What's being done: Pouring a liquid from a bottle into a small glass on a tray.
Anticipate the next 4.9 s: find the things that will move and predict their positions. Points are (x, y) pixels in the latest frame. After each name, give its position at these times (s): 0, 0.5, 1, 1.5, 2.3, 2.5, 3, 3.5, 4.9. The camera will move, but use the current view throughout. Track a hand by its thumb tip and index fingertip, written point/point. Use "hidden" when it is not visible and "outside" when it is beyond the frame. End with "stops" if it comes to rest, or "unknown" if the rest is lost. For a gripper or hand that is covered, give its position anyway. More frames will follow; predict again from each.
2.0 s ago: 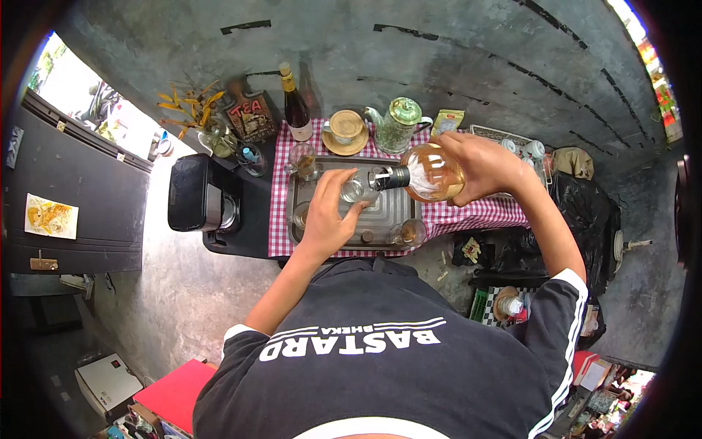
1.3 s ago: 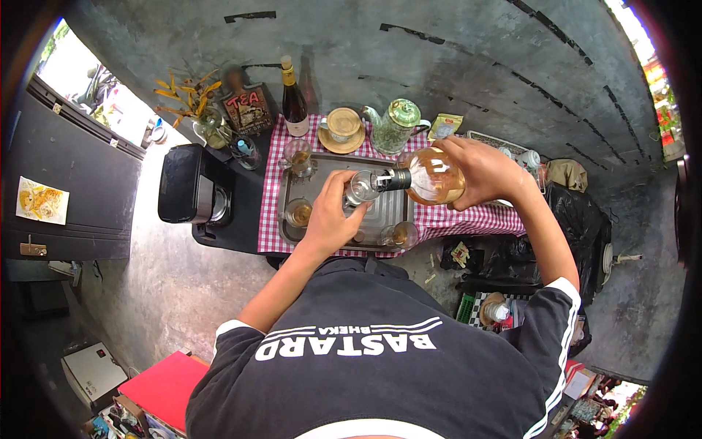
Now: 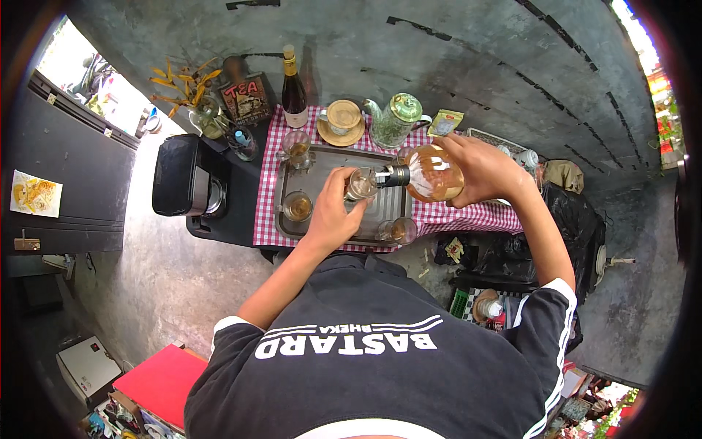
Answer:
clear bottle of amber liquid: (427, 173) (424, 173) (420, 174) (416, 175) (364, 170) (322, 161) (261, 176) (269, 186) (264, 191)
small clear shot glass: (361, 184) (359, 185) (356, 186) (351, 186) (292, 176) (244, 173) (183, 176) (187, 182) (195, 169)
left hand: (366, 199)/(357, 172) (364, 198)/(355, 172) (360, 199)/(353, 174) (357, 199)/(348, 173) (300, 191)/(288, 163) (254, 189)/(242, 162) (192, 188)/(180, 166) (194, 194)/(185, 173) (202, 182)/(197, 159)
right hand: (453, 197)/(438, 146) (452, 197)/(434, 144) (449, 196)/(433, 144) (444, 195)/(429, 147) (371, 206)/(375, 143) (304, 197)/(328, 137) (241, 199)/(265, 163) (251, 193)/(278, 180) (246, 201)/(276, 181)

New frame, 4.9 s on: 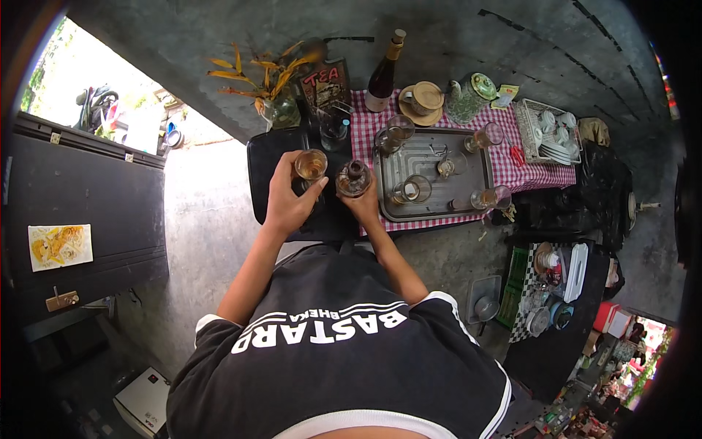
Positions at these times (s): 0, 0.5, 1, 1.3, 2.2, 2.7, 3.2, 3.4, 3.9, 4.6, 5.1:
small clear shot glass: (310, 166) (317, 167) (361, 159) (412, 159) (483, 157) (483, 158) (482, 158) (484, 156) (488, 154) (495, 151) (502, 150)
clear glass mug with handle: (451, 166) (451, 166) (451, 166) (451, 166) (451, 166) (433, 168) (440, 167) (445, 165) (469, 164) (483, 158) (490, 158)
left hand: (323, 180)/(311, 154) (329, 180)/(317, 155) (369, 174)/(362, 147) (413, 175)/(411, 144) (451, 180)/(441, 157) (429, 183)/(421, 176) (435, 170)/(431, 174) (439, 169)/(436, 173) (465, 163)/(460, 169) (479, 158)/(474, 164) (486, 156)/(481, 161)
right hand: (338, 194)/(365, 168) (355, 203)/(368, 173) (383, 183)/(386, 153) (416, 185)/(421, 135) (479, 171)/(485, 145) (479, 170)/(482, 147) (479, 170)/(481, 148) (482, 169)/(483, 147) (486, 165)/(486, 142) (497, 163)/(494, 140) (505, 164)/(498, 137)

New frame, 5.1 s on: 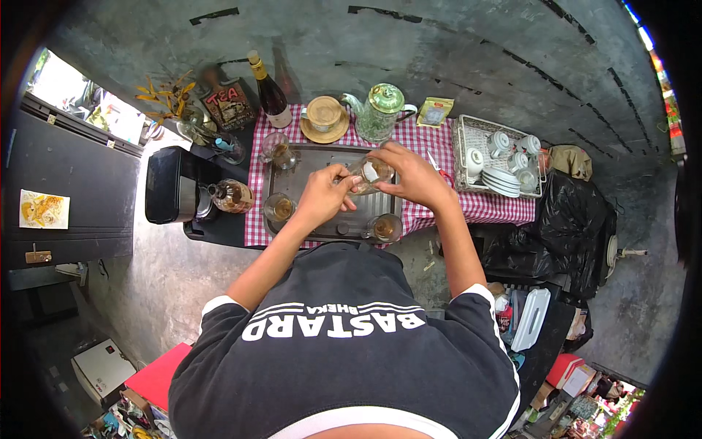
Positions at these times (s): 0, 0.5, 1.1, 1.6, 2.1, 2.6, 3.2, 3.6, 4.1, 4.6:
small clear shot glass: (376, 170) (374, 159) (328, 143) (265, 159) (244, 177) (261, 178) (335, 177) (374, 167) (372, 177) (372, 184)
clear glass mug with handle: (363, 179) (360, 168) (315, 152) (251, 167) (228, 182) (241, 181) (312, 176) (343, 168) (347, 178) (345, 179)
left hand: (356, 176)/(353, 182) (350, 167)/(350, 174) (302, 156)/(307, 165) (244, 170)/(251, 179) (224, 179)/(232, 188) (237, 181)/(244, 189) (298, 176)/(302, 184) (325, 172)/(329, 180) (334, 181)/(337, 188) (333, 183)/(335, 189)
right hand: (381, 186)/(371, 154) (379, 176)/(362, 141) (337, 161)/(304, 121) (279, 173)/(247, 135) (259, 184)/(229, 143) (277, 193)/(253, 148) (343, 193)/(330, 147) (373, 184)/(376, 152) (370, 190)/(371, 165) (370, 193)/(371, 170)

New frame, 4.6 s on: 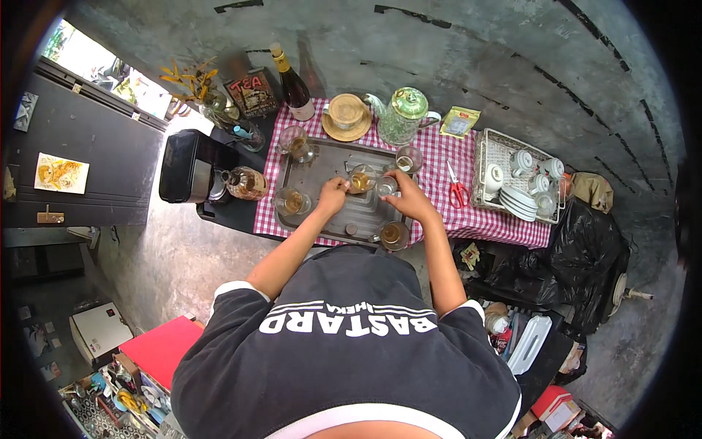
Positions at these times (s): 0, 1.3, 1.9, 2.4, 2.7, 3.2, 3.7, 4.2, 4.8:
clear bottle of amber liquid: (244, 182) (244, 182) (244, 182) (244, 182) (244, 182) (244, 182) (244, 182) (254, 183) (266, 181)
small clear shot glass: (386, 188) (377, 184) (359, 180) (348, 182) (328, 169) (266, 145) (198, 139) (201, 144) (206, 143)
left hand: (348, 181)/(350, 187) (331, 187)/(334, 173) (354, 197)/(352, 170) (344, 193)/(345, 169) (331, 182)/(325, 156) (275, 158)/(269, 134) (206, 153)/(202, 131) (207, 154)/(204, 136) (212, 153)/(207, 135)
right hand: (383, 197)/(386, 173) (373, 195)/(377, 170) (353, 191)/(357, 165) (341, 191)/(346, 165) (329, 182)/(334, 146) (278, 196)/(288, 152) (234, 199)/(253, 156) (247, 198)/(275, 161) (257, 183)/(280, 160)

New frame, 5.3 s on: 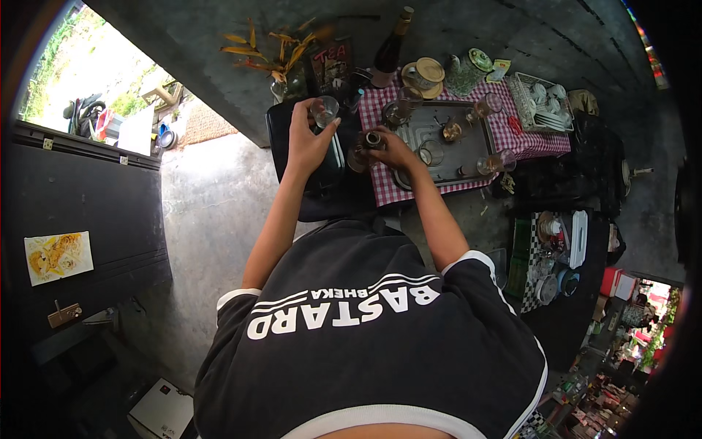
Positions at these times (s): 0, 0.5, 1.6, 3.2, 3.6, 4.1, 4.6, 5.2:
clear bottle of amber liquid: (364, 151) (357, 151) (420, 134) (496, 106) (485, 101) (496, 101) (505, 109) (508, 113)
small clear shot glass: (322, 112) (323, 110) (330, 111) (449, 95) (452, 98) (460, 97) (466, 108) (469, 110)
left hand: (336, 121)/(320, 102) (336, 118)/(320, 98) (345, 121)/(328, 102) (459, 104)/(445, 84) (459, 107)/(448, 85) (467, 106)/(457, 87) (470, 114)/(465, 93) (471, 119)/(463, 97)
right hand: (366, 155)/(360, 131) (346, 150)/(349, 127) (400, 123)/(393, 110) (482, 102)/(472, 97) (471, 106)/(467, 95) (483, 104)/(482, 95) (489, 114)/(488, 105) (491, 117)/(489, 108)

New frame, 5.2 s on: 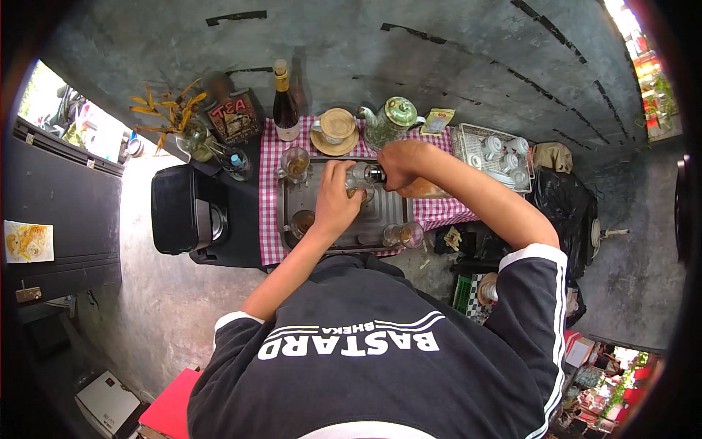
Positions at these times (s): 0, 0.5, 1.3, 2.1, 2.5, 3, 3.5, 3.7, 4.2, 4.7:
clear bottle of amber liquid: (416, 182) (419, 185) (421, 184) (420, 184) (417, 185) (410, 186) (411, 188) (413, 190) (415, 197) (387, 206)
small clear shot glass: (358, 179) (361, 180) (366, 181) (365, 182) (362, 182) (359, 183) (358, 186) (359, 187) (358, 191) (321, 189)
left hand: (360, 189)/(352, 164) (361, 190)/(354, 166) (368, 194)/(359, 169) (369, 191)/(359, 169) (366, 192)/(357, 170) (364, 192)/(355, 171) (363, 194)/(355, 174) (365, 195)/(357, 175) (362, 201)/(356, 180) (329, 204)/(317, 176)
right hand: (391, 187)/(395, 173) (391, 190)/(397, 175) (393, 190)/(399, 176) (393, 188)/(399, 176) (390, 189)/(397, 177) (386, 189)/(392, 179) (386, 195)/(393, 183) (387, 195)/(394, 183) (387, 201)/(395, 186) (358, 196)/(372, 182)

